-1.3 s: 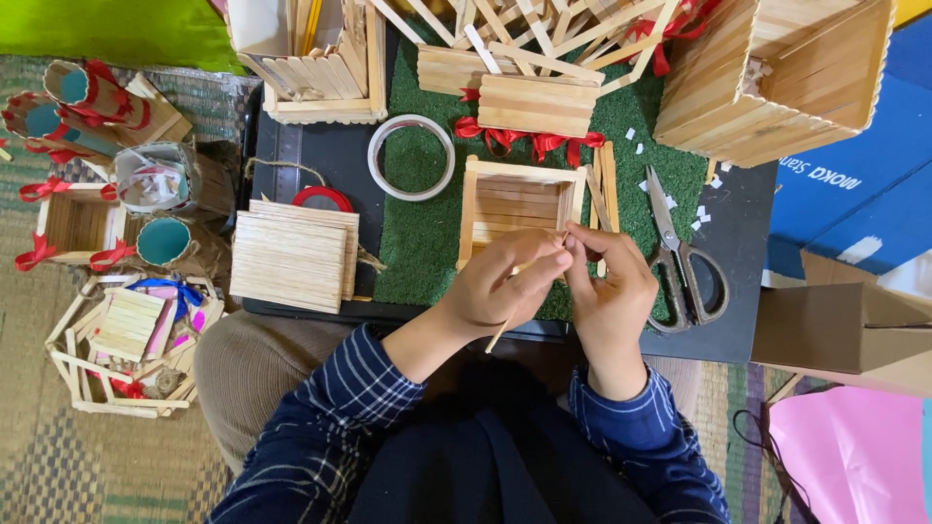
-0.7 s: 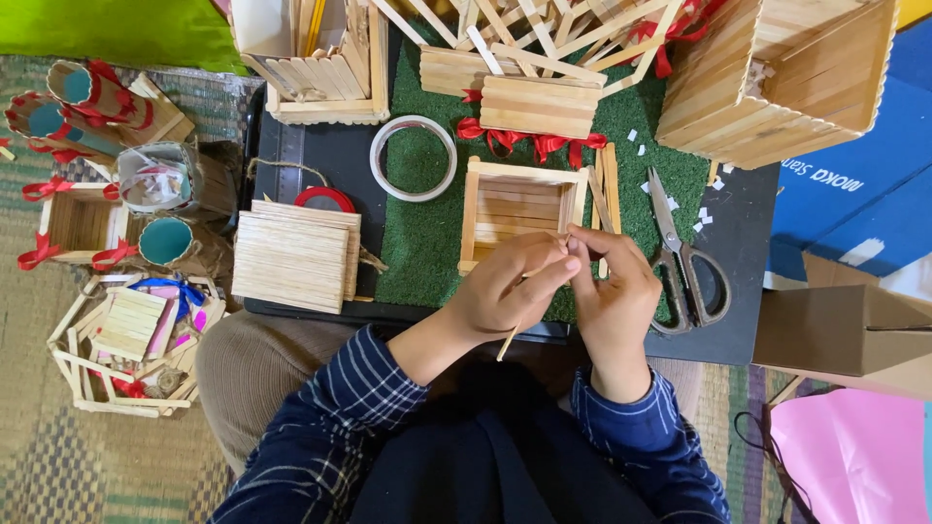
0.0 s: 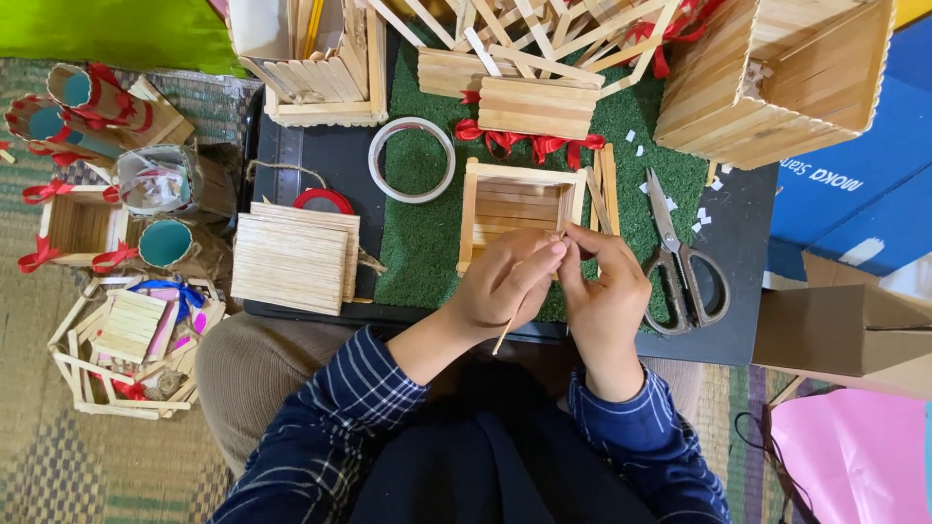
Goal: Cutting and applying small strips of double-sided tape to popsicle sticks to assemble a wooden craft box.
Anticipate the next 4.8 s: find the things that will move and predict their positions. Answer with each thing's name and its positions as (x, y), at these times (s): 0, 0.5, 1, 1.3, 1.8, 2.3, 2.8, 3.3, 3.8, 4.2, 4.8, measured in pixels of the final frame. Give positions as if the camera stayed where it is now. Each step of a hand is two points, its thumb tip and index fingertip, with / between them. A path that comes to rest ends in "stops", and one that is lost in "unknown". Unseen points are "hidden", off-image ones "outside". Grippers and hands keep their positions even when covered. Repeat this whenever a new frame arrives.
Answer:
wooden popsicle stick: (529, 294) (525, 290) (525, 295) (520, 288) (521, 292) (524, 296) (524, 294) (511, 272) (498, 246) (485, 228) (511, 255)
bunch of small white tape pieces: hidden hidden hidden (528, 256) hidden hidden hidden (511, 240) (499, 211) (487, 193) (510, 213)
left hand: (554, 260)/(570, 243) (553, 255)/(559, 230) (561, 270)/(563, 239) (545, 266)/(544, 217) (551, 268)/(544, 223) (552, 272)/(559, 235) (550, 269)/(554, 232) (534, 254)/(527, 195) (520, 229)/(512, 165) (495, 203)/(493, 156) (541, 249)/(520, 163)
right hand: (568, 239)/(562, 225) (569, 237)/(569, 225) (575, 235)/(574, 240) (599, 243)/(590, 241) (572, 237)/(566, 230) (577, 239)/(571, 237) (575, 236)/(567, 232) (627, 236)/(615, 230) (694, 195)/(706, 168) (532, 253)/(536, 208) (537, 237)/(540, 244)

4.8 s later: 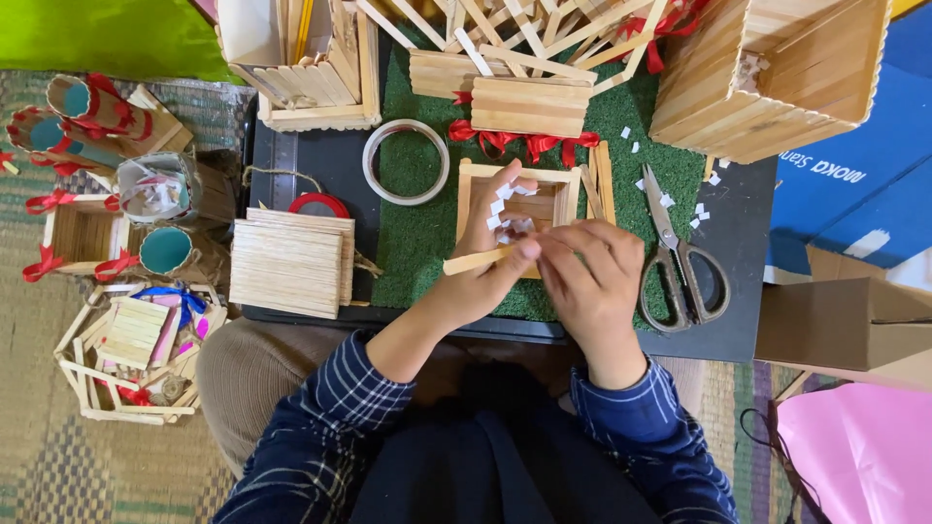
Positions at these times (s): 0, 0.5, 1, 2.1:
wooden popsicle stick: (507, 255) (523, 234) (523, 239) (573, 227)
bunch of small white tape pieces: (505, 213) (453, 192) (479, 204) hidden
left hand: (537, 248)/(515, 162) (504, 222)/(458, 140) (519, 235)/(483, 148) (552, 283)/(546, 254)
right hand: (533, 236)/(536, 243) (547, 256)/(544, 251) (527, 257)/(537, 251) (575, 233)/(583, 200)

